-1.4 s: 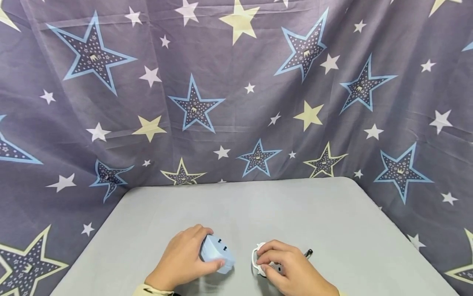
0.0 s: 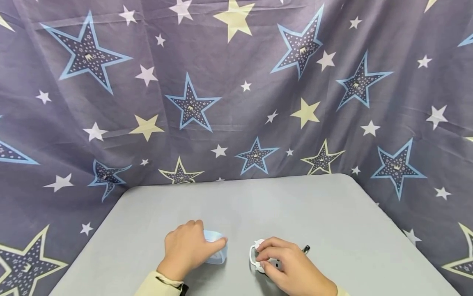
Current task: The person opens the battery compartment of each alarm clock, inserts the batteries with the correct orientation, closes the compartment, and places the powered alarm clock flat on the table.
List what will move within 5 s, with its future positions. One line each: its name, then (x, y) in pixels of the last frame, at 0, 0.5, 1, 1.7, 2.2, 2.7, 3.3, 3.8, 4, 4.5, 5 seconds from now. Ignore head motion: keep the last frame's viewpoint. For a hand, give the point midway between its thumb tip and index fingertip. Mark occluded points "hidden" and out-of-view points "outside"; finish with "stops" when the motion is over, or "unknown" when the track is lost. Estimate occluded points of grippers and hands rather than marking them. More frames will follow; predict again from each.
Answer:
light blue square alarm clock: (214, 247) (213, 247) (210, 243) (210, 242) (210, 244) (205, 240) stops
left hand: (209, 237) (210, 234) (209, 234) (209, 236) (208, 233) (216, 228) (233, 242) (242, 255) (243, 261) (243, 263) (246, 257)
right hand: (253, 262) (253, 263) (252, 262) (252, 262) (255, 258) (265, 249) (273, 239) (275, 240) (273, 243) (262, 261) (263, 260)

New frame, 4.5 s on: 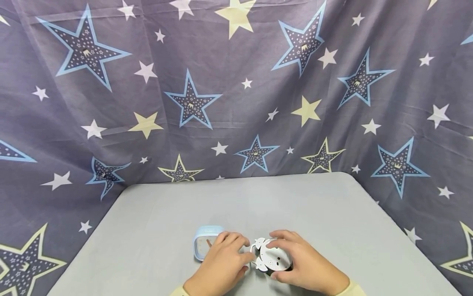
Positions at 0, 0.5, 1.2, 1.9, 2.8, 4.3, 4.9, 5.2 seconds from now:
black and white twin-bell alarm clock: (272, 257) (272, 257) (270, 257) (272, 259) (275, 254) (279, 246) (281, 249) (279, 252)
left hand: (245, 262) (248, 256) (252, 241) (264, 231) (263, 234) (261, 222) (258, 236) (254, 247)
right hand: (264, 260) (265, 259) (264, 250) (274, 236) (277, 236) (291, 220) (295, 216) (291, 219)

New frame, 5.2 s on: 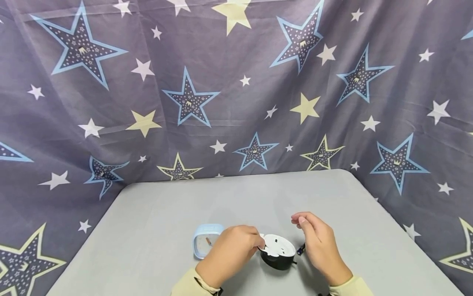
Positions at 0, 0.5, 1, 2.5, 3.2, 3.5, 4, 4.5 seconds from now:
left hand: (253, 245) (248, 255) (247, 259) (261, 260) (259, 260) (258, 263) (262, 267) (262, 267)
right hand: (290, 217) (284, 226) (280, 232) (281, 250) (278, 255) stops

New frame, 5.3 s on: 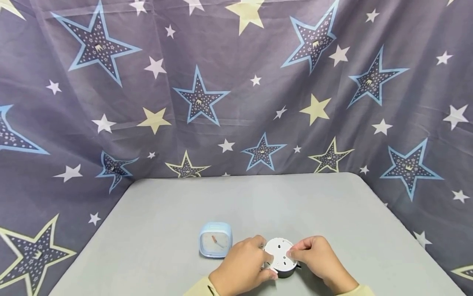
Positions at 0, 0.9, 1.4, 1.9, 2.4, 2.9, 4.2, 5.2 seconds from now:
white battery cover: (290, 250) (290, 250) (290, 250) (290, 249) (290, 247) (299, 237) (321, 236) (323, 241)
right hand: (283, 253) (284, 252) (283, 251) (283, 250) (285, 245) (295, 236) (317, 234) (320, 239)

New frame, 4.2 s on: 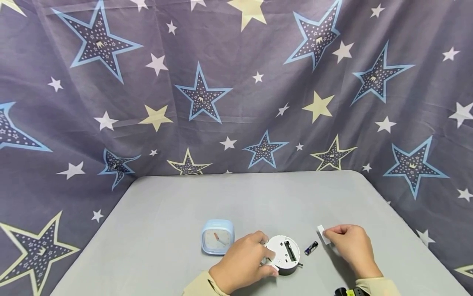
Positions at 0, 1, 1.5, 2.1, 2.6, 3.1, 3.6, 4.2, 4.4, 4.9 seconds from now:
black AA battery: (311, 248) (311, 248) (311, 248) (313, 250) (311, 250) (304, 242) (300, 241) (295, 243) (292, 244) (290, 247)
right hand: (319, 232) (322, 237) (303, 239) (300, 254) (300, 251) (295, 234) (293, 232) (286, 237) (285, 241) (285, 247)

